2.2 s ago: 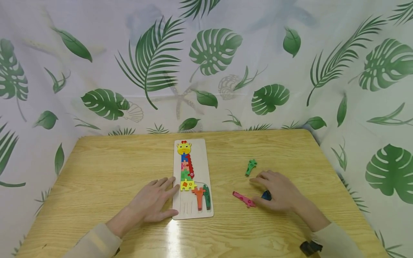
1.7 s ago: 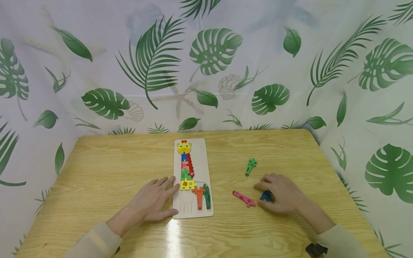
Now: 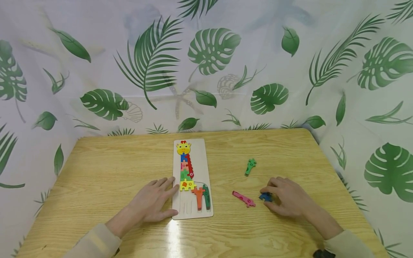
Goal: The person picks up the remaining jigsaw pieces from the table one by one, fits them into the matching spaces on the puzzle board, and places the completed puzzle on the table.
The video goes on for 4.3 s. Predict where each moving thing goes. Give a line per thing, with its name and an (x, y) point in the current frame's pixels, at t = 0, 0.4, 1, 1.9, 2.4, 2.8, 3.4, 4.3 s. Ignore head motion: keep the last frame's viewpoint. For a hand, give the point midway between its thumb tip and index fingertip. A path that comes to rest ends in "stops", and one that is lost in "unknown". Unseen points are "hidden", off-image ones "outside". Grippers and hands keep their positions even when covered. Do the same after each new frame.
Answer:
dark blue puzzle piece: (266, 197) (264, 196) (264, 196) (263, 198) (263, 199) (263, 199) (259, 199) (247, 205)
right hand: (264, 192) (262, 192) (261, 192) (263, 194) (264, 195) (264, 195) (260, 195) (249, 201)

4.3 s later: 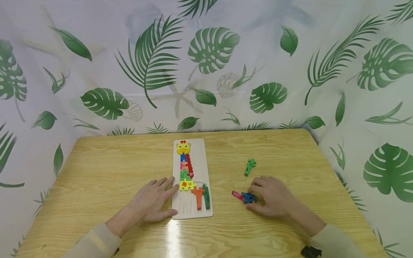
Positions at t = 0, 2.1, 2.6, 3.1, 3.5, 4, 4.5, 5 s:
dark blue puzzle piece: (248, 198) (221, 191) (217, 190) (212, 189) (208, 188) (205, 187) (204, 185) (202, 183)
right hand: (250, 195) (226, 187) (221, 187) (216, 186) (212, 186) (210, 184) (209, 182) (207, 180)

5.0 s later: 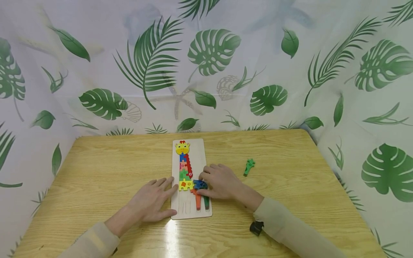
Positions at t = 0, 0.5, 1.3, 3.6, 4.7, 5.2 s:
right hand: (206, 182) (205, 181) (205, 181) (206, 183) (215, 180) (221, 179)

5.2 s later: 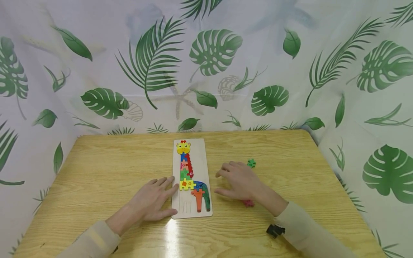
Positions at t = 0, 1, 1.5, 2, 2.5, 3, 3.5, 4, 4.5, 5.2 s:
long pink puzzle piece: (247, 202) (247, 202) (243, 197) (242, 197) (242, 200) (241, 200) (238, 199) (236, 198) stops
right hand: (222, 179) (236, 186) (241, 190) (245, 194) (246, 197) (245, 197) (243, 195) (240, 194) (240, 192) (243, 194)

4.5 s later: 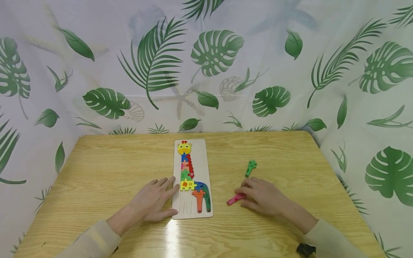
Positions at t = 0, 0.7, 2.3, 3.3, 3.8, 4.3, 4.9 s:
long pink puzzle piece: (237, 199) (237, 198) (236, 196) (236, 196) (237, 197) (232, 197) (223, 197)
right hand: (241, 192) (244, 195) (239, 191) (240, 191) (240, 192) (235, 192) (227, 193)

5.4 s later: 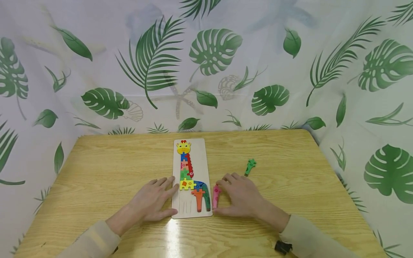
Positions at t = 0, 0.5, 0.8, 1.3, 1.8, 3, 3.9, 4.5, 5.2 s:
long pink puzzle piece: (216, 196) (210, 198) (206, 198) (200, 195) (192, 194) (185, 198) stops
right hand: (220, 192) (215, 193) (212, 193) (206, 191) (199, 190) (192, 194) stops

